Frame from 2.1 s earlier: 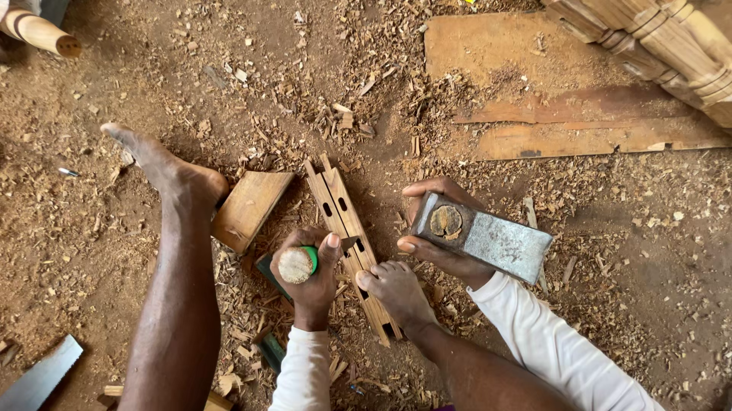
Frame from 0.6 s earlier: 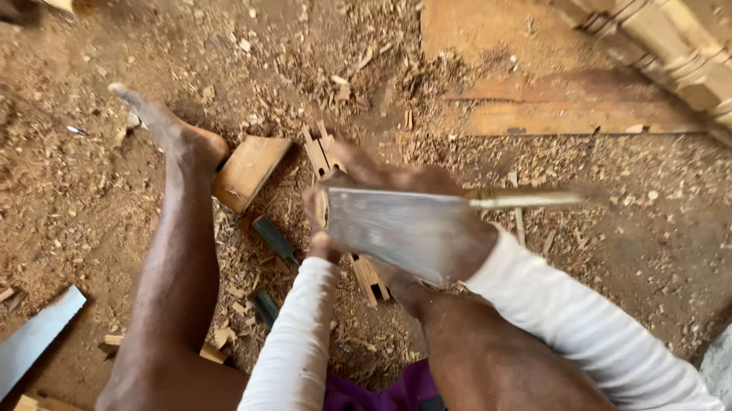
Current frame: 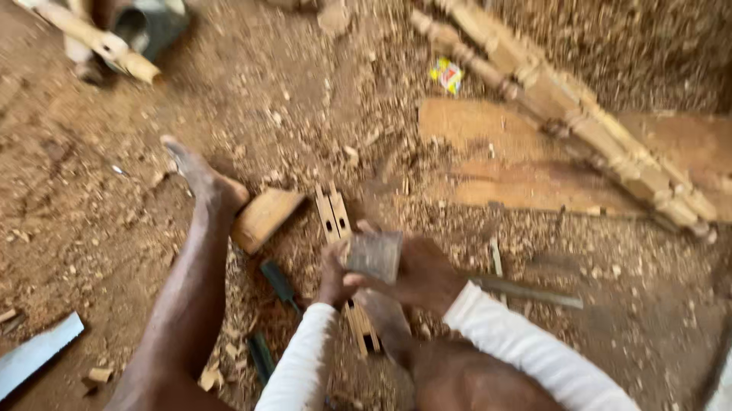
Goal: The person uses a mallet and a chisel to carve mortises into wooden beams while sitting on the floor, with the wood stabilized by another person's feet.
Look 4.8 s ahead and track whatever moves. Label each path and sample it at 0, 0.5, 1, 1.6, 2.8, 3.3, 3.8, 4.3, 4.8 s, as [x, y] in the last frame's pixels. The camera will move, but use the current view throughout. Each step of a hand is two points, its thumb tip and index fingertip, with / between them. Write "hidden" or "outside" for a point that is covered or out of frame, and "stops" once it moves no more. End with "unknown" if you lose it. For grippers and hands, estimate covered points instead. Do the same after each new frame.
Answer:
metal adze-head hammer: [375, 258] [399, 254] [418, 268] [461, 240] [456, 209] [458, 212] stops
chisel with bright green handle: hidden hidden [355, 245] [369, 316] [321, 219] stops
chisel with dark green handle: [285, 292] [285, 292] [285, 292] [285, 292] [284, 276] [280, 242] [303, 245] [309, 249] [310, 248]
left hand: [367, 260]/[352, 232] [375, 260]/[353, 227] [374, 262]/[354, 227] [368, 230]/[360, 237] [292, 274]/[274, 275] [307, 236]/[296, 238] [329, 247]/[320, 251] [330, 248]/[326, 253] [332, 246]/[326, 253]
right hand: [359, 279]/[361, 231] [355, 282]/[359, 259] [359, 281]/[353, 246] [398, 234]/[410, 205] [397, 212]/[406, 188] [401, 214]/[410, 192] [402, 220]/[414, 191] [401, 221]/[412, 192] [396, 223]/[412, 194]

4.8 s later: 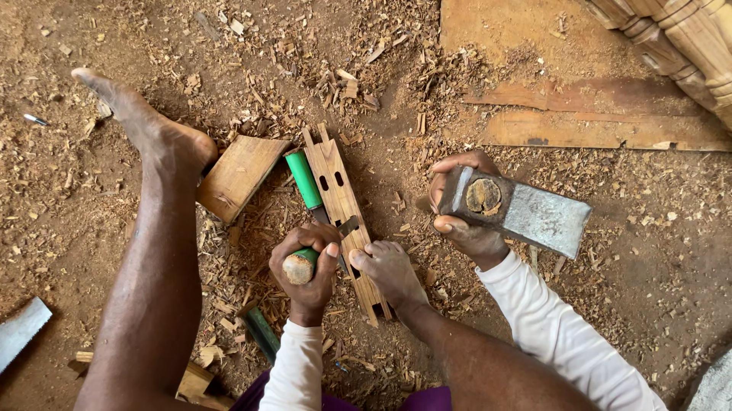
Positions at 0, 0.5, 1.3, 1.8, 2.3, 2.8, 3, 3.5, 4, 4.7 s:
metal adze-head hammer: [512, 209] [512, 209] [506, 209] [354, 278] [364, 279] [399, 288] [361, 255] [355, 233] [458, 227] [478, 226]
chisel with dark green handle: [303, 264] [318, 272] [332, 256] hidden hidden hidden hidden hidden [330, 252] [310, 236]
left hand: [332, 242]/[325, 251] [345, 253]/[338, 259] [355, 236]/[349, 244] [361, 237]/[354, 233] [359, 227]/[348, 217] [359, 223]/[343, 206] [355, 219]/[338, 200] [336, 212]/[326, 192] [358, 223]/[354, 231] [338, 211]/[331, 222]
right hand: [423, 223]/[440, 168] [430, 224]/[440, 167] [421, 221]/[433, 167] [346, 255]/[321, 215] [335, 302]/[329, 216] [395, 279]/[371, 241] [342, 252]/[336, 205] [356, 246]/[352, 208] [376, 253]/[382, 189] [392, 243]/[398, 175]

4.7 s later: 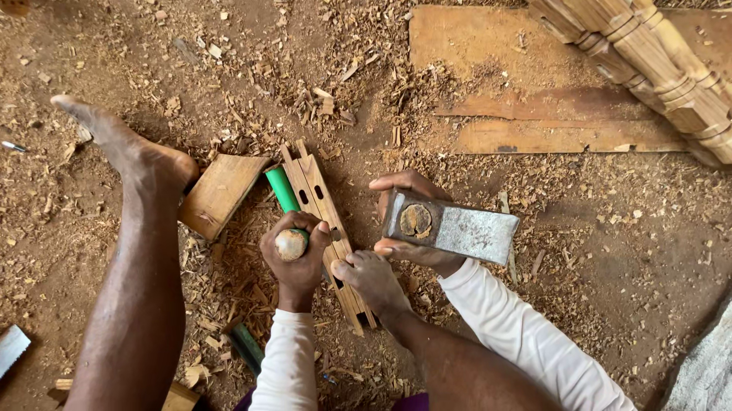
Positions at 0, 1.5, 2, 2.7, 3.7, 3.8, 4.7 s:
metal adze-head hammer: [448, 228] [348, 262] [416, 263] [474, 231] [471, 236] stops
chisel with dark green handle: [293, 244] hidden [334, 227] [339, 206] [349, 217] stops
left hand: [321, 221]/[314, 231] [336, 232]/[338, 223] [332, 214]/[337, 197] [361, 203]/[338, 177] [381, 214]/[368, 208] stops
right hand: [370, 247]/[373, 184] [325, 274]/[310, 229] [350, 297]/[333, 234] [398, 257]/[394, 195] [414, 261]/[404, 196] stops

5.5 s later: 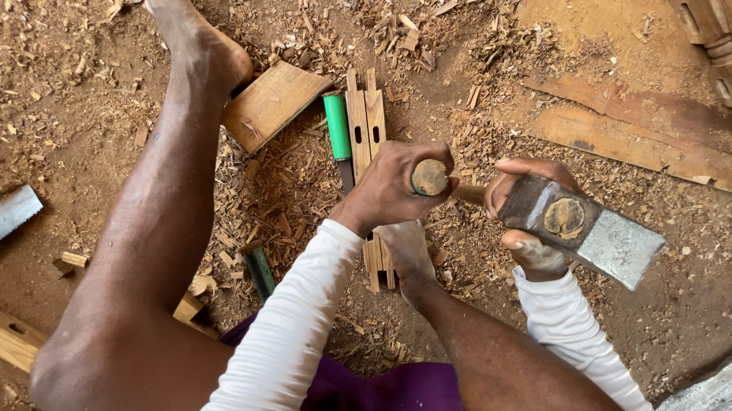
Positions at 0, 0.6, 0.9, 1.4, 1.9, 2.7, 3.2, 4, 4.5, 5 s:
metal adze-head hammer: [581, 228] [535, 225] [479, 229] [529, 271] [534, 218] [558, 223] [556, 216] [467, 199] [537, 237] [567, 212]
chisel with dark green handle: [427, 179] [417, 190] [412, 187] [406, 183] [405, 188] [410, 150] [409, 153] [392, 169] [382, 134] [382, 147]
left hand: [454, 190]/[448, 175] [445, 207]/[453, 164] [440, 223]/[453, 181] [425, 207]/[434, 174] [430, 198]/[431, 179] [447, 165]/[431, 159] [442, 169]/[432, 158] [417, 188]/[421, 146] [416, 164]/[406, 141] [423, 161]/[417, 154]
right hand: [508, 236]/[507, 161] [460, 250]/[487, 175] [392, 232]/[399, 166] [402, 254]/[425, 159] [431, 220]/[463, 130] [482, 223]/[508, 134] [476, 214]/[507, 127] [401, 218]/[400, 161] [434, 246]/[457, 158] [495, 214]/[508, 139]

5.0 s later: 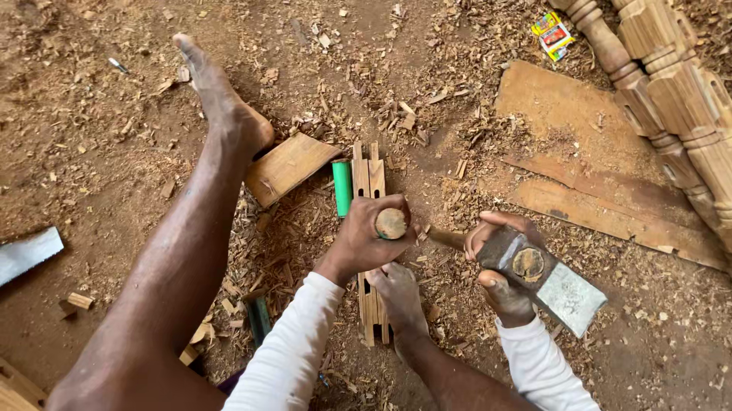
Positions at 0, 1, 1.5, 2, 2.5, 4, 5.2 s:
metal adze-head hammer: [540, 279] [558, 281] [559, 276] [561, 280] [559, 278] [462, 251] [519, 274]
chisel with bright green handle: [343, 204] [345, 197] [333, 194] [379, 188] [397, 216] hidden [398, 188]
chisel with dark green handle: [390, 225] [303, 264] stops
left hand: [419, 230]/[414, 224] [349, 198]/[328, 190] [356, 184]/[343, 180] [409, 185]/[397, 186] [425, 217]/[413, 198] [425, 251]/[421, 210] [423, 198]/[418, 192]
right hand: [481, 279]/[489, 216] [495, 284]/[501, 219] [499, 281]/[500, 215] [504, 288]/[501, 218] [503, 285]/[501, 218] [418, 295]/[424, 222] [438, 282]/[456, 209]

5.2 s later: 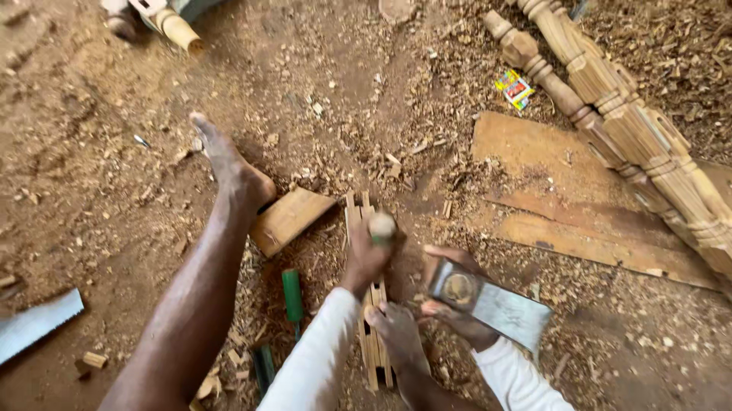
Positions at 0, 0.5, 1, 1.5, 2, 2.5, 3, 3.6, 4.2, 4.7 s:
metal adze-head hammer: [488, 304] [501, 306] [501, 310] [424, 295] [440, 340] [455, 327] [524, 304] stops
chisel with bright green handle: [381, 232] [350, 272] [346, 273] hidden hidden hidden [360, 274] [399, 332] stops
left hand: [407, 240]/[403, 235] [387, 265]/[374, 270] [381, 266]/[368, 272] [388, 275]/[368, 247] [372, 276]/[388, 280] [367, 264]/[389, 275] [392, 263]/[388, 261] [416, 328]/[416, 310] [443, 395]/[433, 377] [442, 397]/[428, 375]
right hand: [416, 314]/[430, 248] [440, 311]/[445, 254] [442, 311]/[447, 254] [394, 311]/[399, 259] [404, 323]/[410, 274] [396, 339]/[402, 272] [450, 304]/[460, 251] [463, 299]/[470, 247] [470, 302]/[472, 247] [471, 301]/[472, 247]

